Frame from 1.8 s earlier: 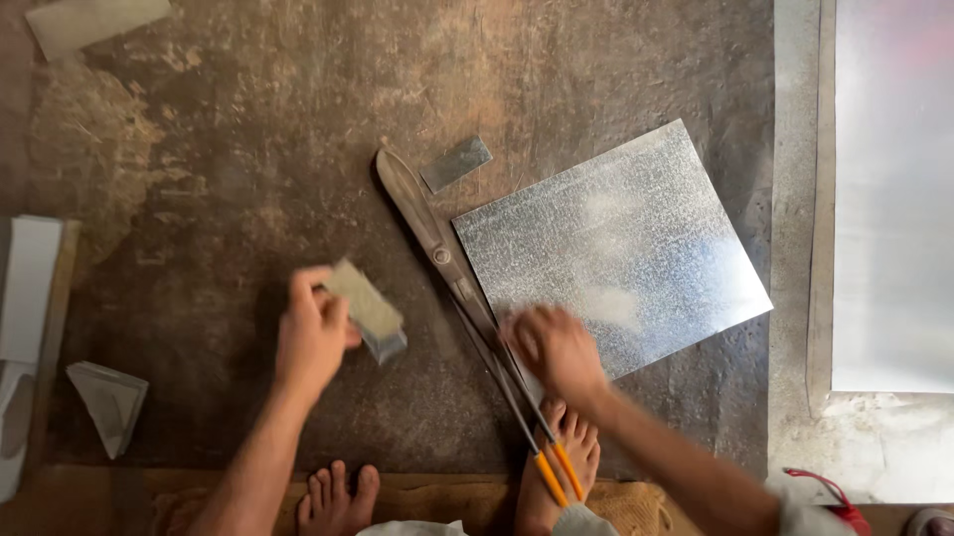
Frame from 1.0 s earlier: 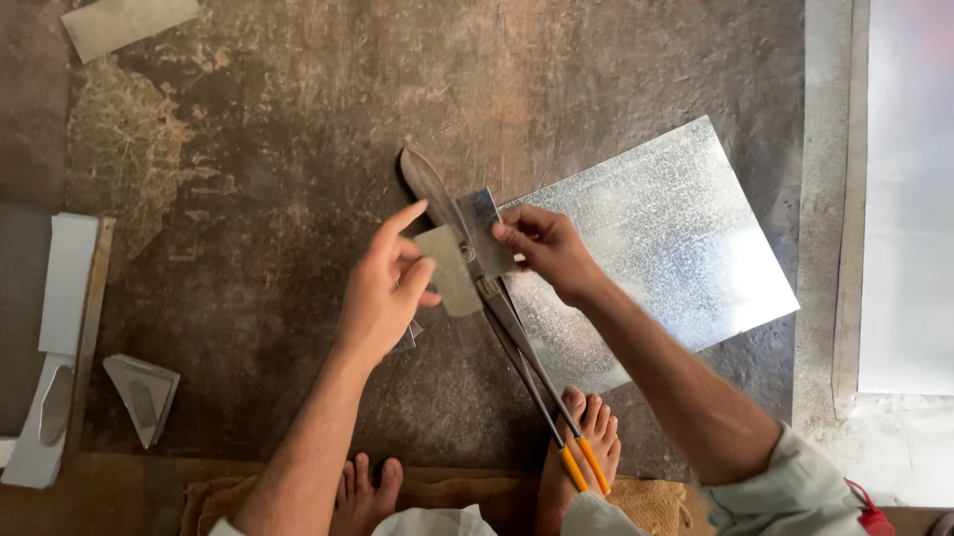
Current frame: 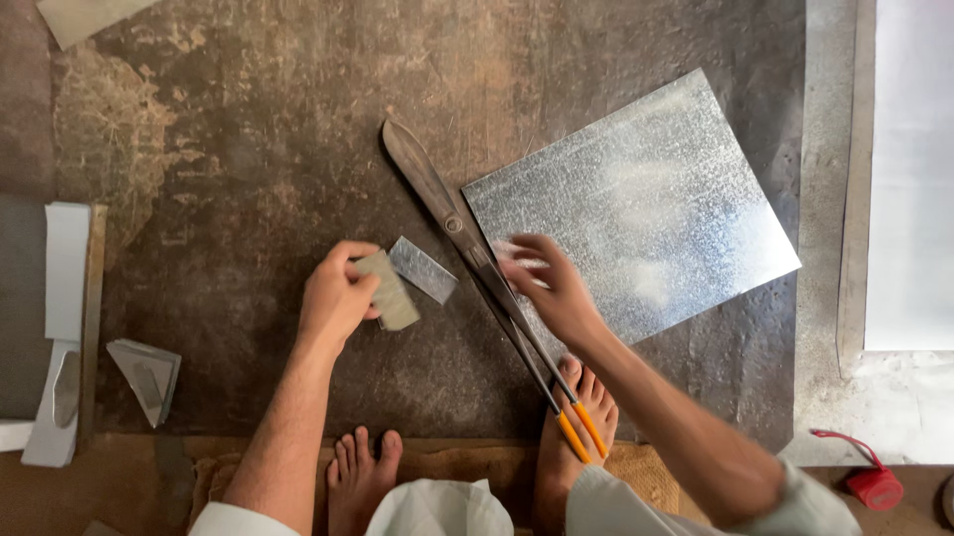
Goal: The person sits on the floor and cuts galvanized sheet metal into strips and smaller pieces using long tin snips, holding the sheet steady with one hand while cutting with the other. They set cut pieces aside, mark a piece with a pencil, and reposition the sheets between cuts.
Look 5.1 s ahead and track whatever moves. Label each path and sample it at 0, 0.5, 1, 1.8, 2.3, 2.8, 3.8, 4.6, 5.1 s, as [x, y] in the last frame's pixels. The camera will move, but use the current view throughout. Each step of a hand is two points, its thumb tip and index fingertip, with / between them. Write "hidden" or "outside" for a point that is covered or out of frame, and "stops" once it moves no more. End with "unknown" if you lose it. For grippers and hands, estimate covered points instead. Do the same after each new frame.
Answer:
square galvanized metal sheet: [632, 223] [625, 211] [633, 194] [598, 143] [548, 74] [546, 93] [550, 119] [556, 129] [570, 145]
long tin snips with orange handles: [480, 265] [480, 265] [480, 265] [501, 274] [556, 317] [547, 311] [542, 307] stops
olive rectangular metal template: [386, 290] [451, 266] [526, 279] [532, 220] [464, 151] [472, 175] [479, 195] [488, 214] [503, 233]
left hand: [374, 276]/[373, 250] [439, 270]/[414, 238] [514, 279]/[501, 252] [521, 222]/[509, 196] [454, 150]/[448, 124] [461, 170]/[450, 143] [469, 197]/[455, 170] [476, 213]/[459, 190] [491, 234]/[474, 210]
right hand: [507, 271]/[514, 245] [651, 294]/[637, 289] [616, 301]/[603, 314] [569, 397]/[581, 369] [630, 452]/[636, 451] [578, 370]/[588, 353] [578, 363]/[584, 356] [578, 381]/[589, 373] [616, 448]/[608, 449]

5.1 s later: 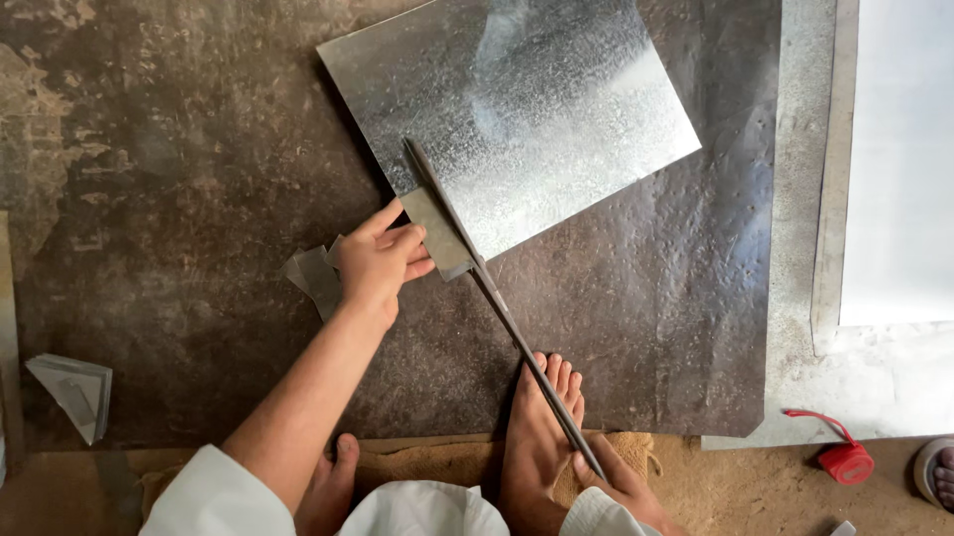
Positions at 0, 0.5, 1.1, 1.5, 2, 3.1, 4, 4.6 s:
square galvanized metal sheet: [510, 119] [517, 125] [523, 154] [561, 254] [555, 251] [560, 248] [557, 248] [549, 261]
long tin snips with orange handles: [495, 298] [491, 298] [491, 297] [514, 389] [505, 365] [494, 340] [488, 333] [482, 351]
olive rectangular metal template: [435, 228] [405, 182] [417, 205] [458, 314] [424, 257] [426, 263] [409, 240] [337, 166]
left hand: [418, 231]/[401, 203] [391, 182]/[372, 154] [400, 207]/[388, 179] [444, 320]/[427, 290] [410, 259]/[394, 230] [410, 267]/[400, 239] [393, 240]/[381, 219] [322, 181]/[287, 153]
right hand: [576, 459]/[571, 457] [559, 461]/[566, 458] [569, 452]/[577, 456] [538, 385]/[539, 382] [536, 374]/[538, 375] [537, 375]/[550, 364] [564, 476]/[575, 474] [526, 383]/[534, 361]

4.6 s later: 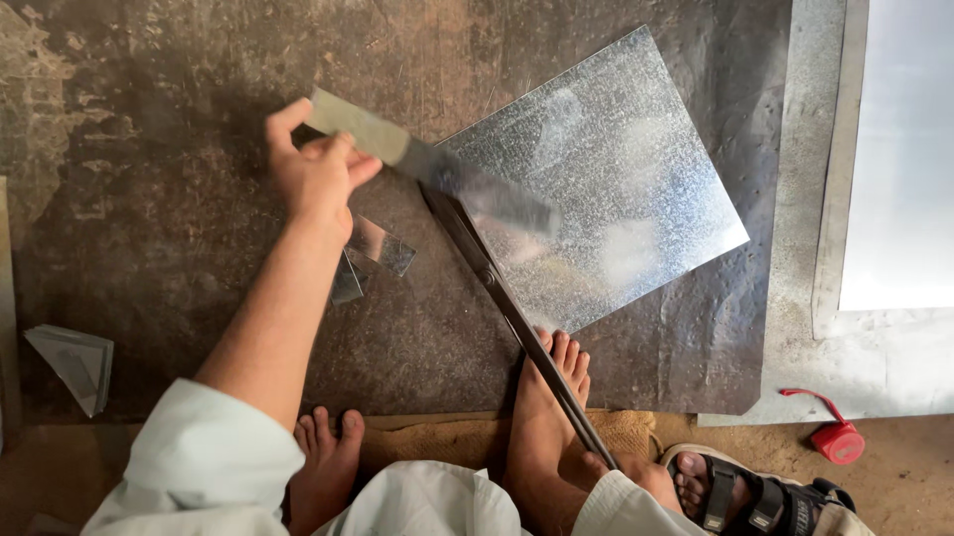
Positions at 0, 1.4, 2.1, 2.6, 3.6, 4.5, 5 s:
long tin snips with orange handles: [507, 305] [498, 341] [476, 352] [478, 369] [478, 369] [471, 337] [453, 290]
olive rectangular metal template: [358, 127] [372, 238] [337, 237] [320, 287] [421, 258] [281, 131] [272, 138]
long galvanized metal strip: [455, 176] [482, 182] [504, 194] [500, 160] [463, 300] [342, 107] [328, 106]
short galvanized metal piece: hidden hidden [367, 280] [301, 329] [328, 262] stops
left hand: [343, 141]/[307, 111] [370, 254]/[337, 263] [329, 250]/[290, 233] [305, 288]/[283, 254] [401, 262]/[389, 235] [272, 152]/[243, 149] [259, 155]/[235, 157]
right hand: [537, 353]/[545, 331] [521, 371]/[528, 347] [541, 389]/[553, 370] [477, 211]/[485, 184] [449, 326]/[458, 302] [516, 441]/[535, 398] [496, 405]/[486, 378]

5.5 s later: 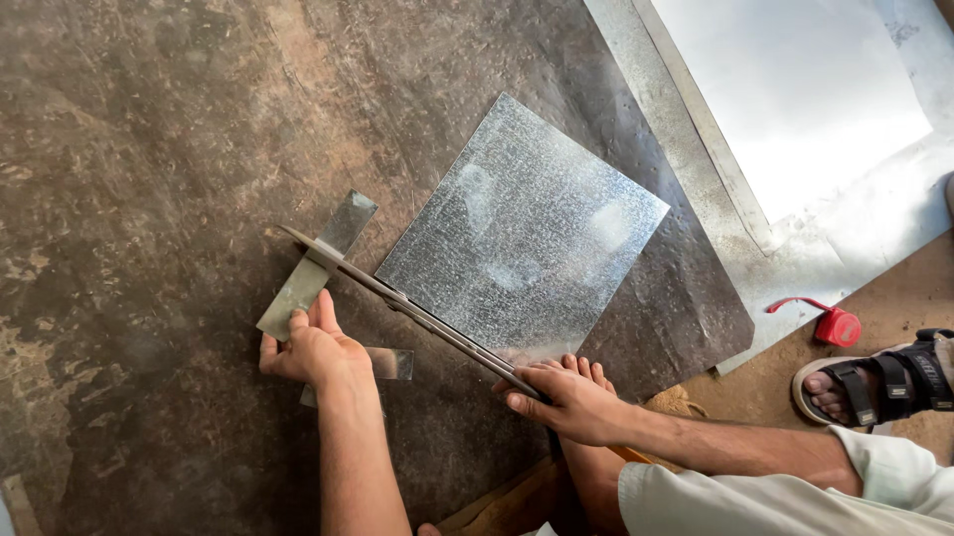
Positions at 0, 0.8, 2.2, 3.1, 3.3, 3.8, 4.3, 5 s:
long tin snips with orange handles: [432, 323] [434, 323] [457, 357] stops
olive rectangular metal template: [294, 298] [313, 296] [422, 490] stops
long galvanized metal strip: [331, 243] [350, 243] [358, 367] hidden hidden hidden hidden hidden
stack of small metal rectangles: hidden hidden [344, 407] [382, 376] [392, 367] [414, 360] [409, 328] [285, 386]
left hand: [292, 316]/[274, 332] [315, 315]/[294, 333] [352, 440]/[282, 416] [396, 383]/[371, 366] [404, 388]/[362, 338] [409, 382]/[394, 337] [423, 341]/[398, 333] outside/[102, 519]
right hand: [511, 404]/[499, 390] [499, 396]/[522, 389] [394, 390]/[385, 352] [404, 435]/[415, 375] [410, 404]/[411, 358] [424, 406]/[417, 363] [424, 356]/[428, 325] [288, 378]/[240, 371]

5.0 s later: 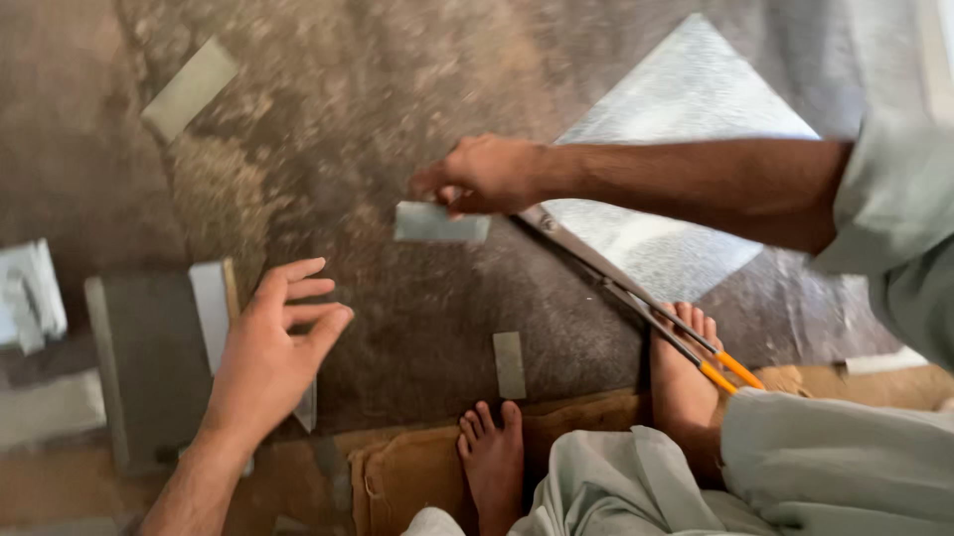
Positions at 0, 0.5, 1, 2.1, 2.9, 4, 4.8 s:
stack of small metal rectangles: [441, 222] [461, 255] [439, 305] [429, 347] hidden [336, 336] [336, 336]
left hand: [340, 312]/[316, 266] [299, 529]/[284, 524] [341, 495]/[322, 461] [404, 349]/[392, 334] unknown
right hand: [446, 215]/[412, 199] [473, 250]/[449, 231] [450, 299]/[431, 283] [439, 342]/[420, 321] [464, 351]/[458, 341] [645, 502]/[543, 419] [703, 418]/[608, 374]

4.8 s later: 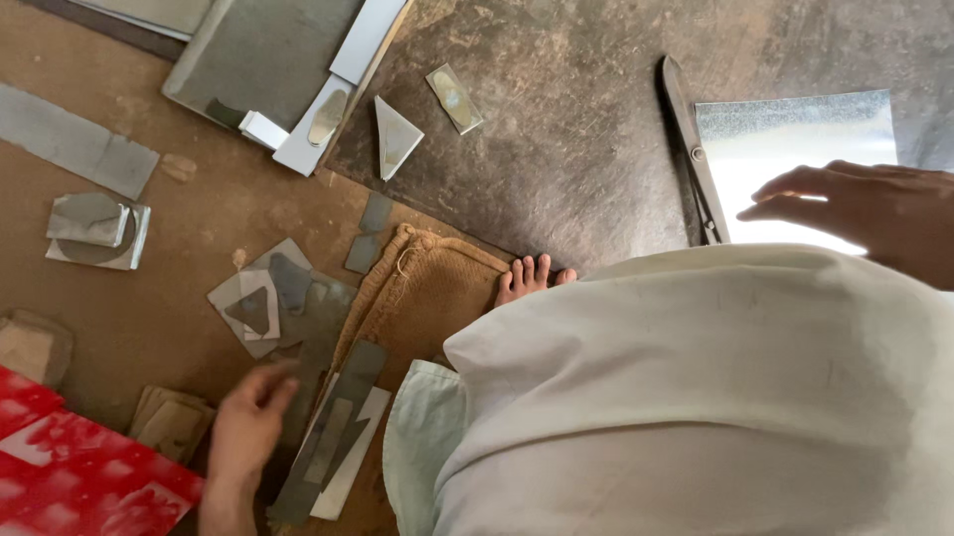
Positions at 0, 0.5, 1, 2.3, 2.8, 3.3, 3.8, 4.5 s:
square galvanized metal sheet: [797, 156] [797, 156] [797, 156] [801, 197] [784, 108] [754, 104] [731, 119] [732, 114]
gray metal template with black markings: [283, 275] [283, 275] [254, 297] hidden [764, 218] [724, 186] [722, 166] [723, 167]
left hand: [290, 384]/[290, 366] [272, 340]/[252, 333] [282, 314]/[201, 333] [643, 202]/[613, 165] [739, 228]/[719, 186] [699, 200]/[670, 168] [689, 184]/[663, 160] [694, 184]/[672, 165]

